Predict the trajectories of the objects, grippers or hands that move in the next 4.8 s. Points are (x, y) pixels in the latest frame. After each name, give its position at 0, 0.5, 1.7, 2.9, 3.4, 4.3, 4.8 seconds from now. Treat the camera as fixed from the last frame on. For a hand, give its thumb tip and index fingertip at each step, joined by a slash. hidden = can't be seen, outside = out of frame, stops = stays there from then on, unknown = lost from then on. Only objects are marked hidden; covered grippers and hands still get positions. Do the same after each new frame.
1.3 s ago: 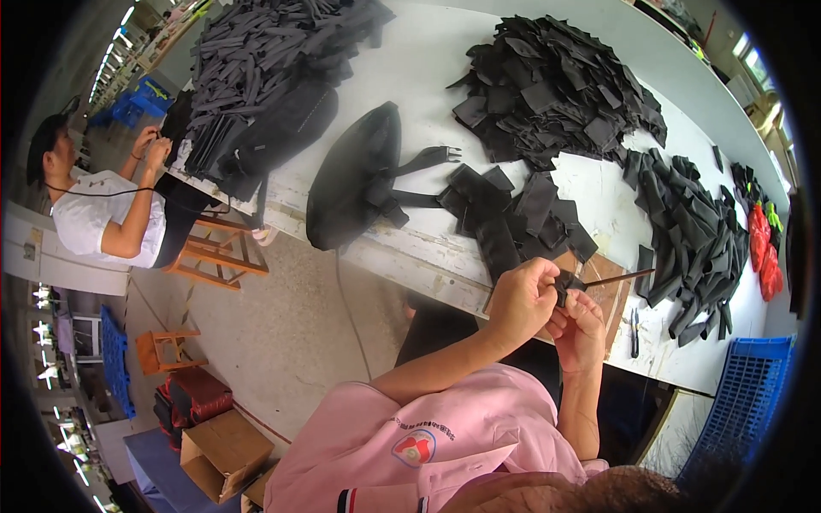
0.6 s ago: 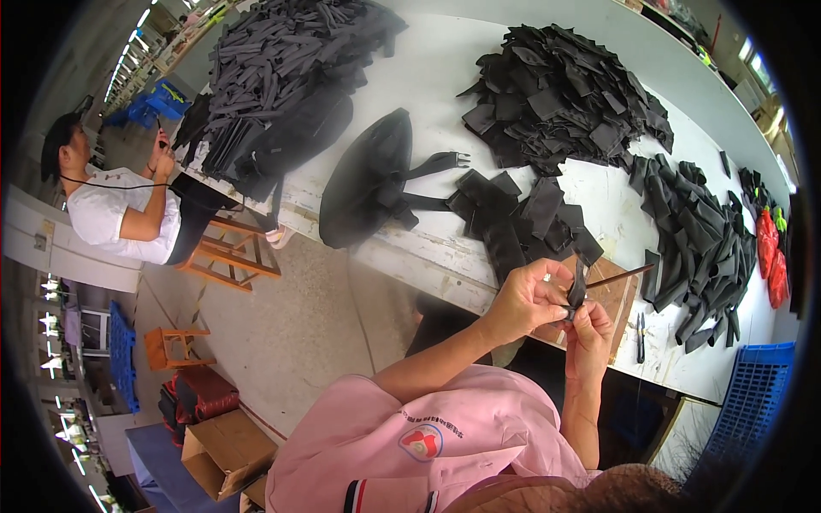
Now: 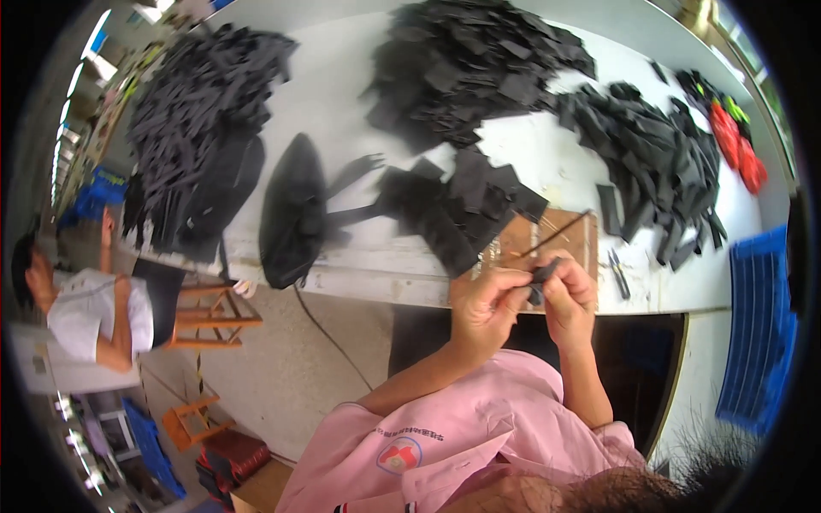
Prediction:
black fabric sleeve: (540, 281) (531, 287) (550, 228) (544, 219) (558, 223) (545, 215) (538, 222)
left hand: (525, 291)/(526, 281) (522, 281)/(513, 258) (533, 230)/(548, 220) (557, 226)/(558, 217) (570, 234)/(566, 229) (524, 187)/(538, 181) (549, 224)/(548, 186)
right hand: (545, 282)/(546, 287) (544, 277)/(539, 290) (571, 213)/(560, 238) (544, 240)/(552, 246) (541, 243)/(537, 250) (552, 237)/(562, 241) (549, 260)/(553, 246)

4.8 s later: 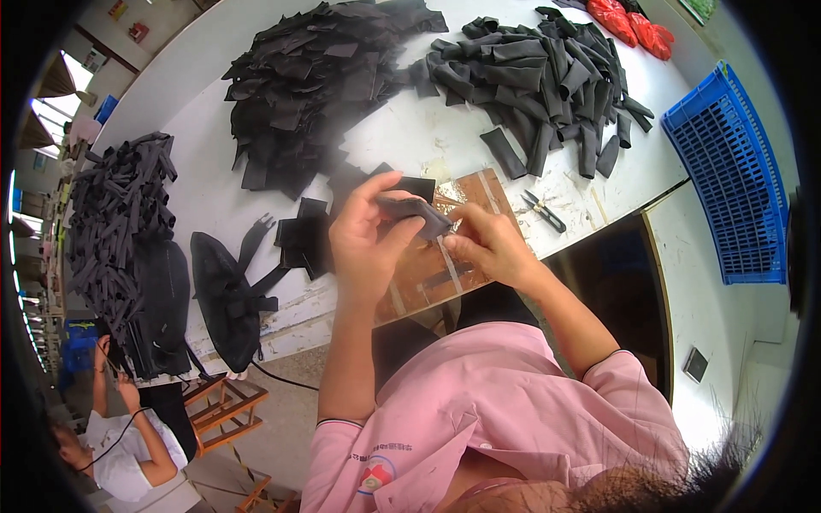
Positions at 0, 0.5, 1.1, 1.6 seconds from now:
black fabric sleeve: (416, 214) (523, 24) hidden hidden
black fabric sleeve: hidden hidden (400, 218) (399, 272)
left hand: (418, 216)/(401, 179) (428, 176)/(413, 179) (372, 232)/(371, 228) (397, 278)/(393, 278)
right hand: (449, 243)/(451, 224) (511, 68)/(491, 87) (431, 270)/(431, 268) (401, 302)/(409, 267)

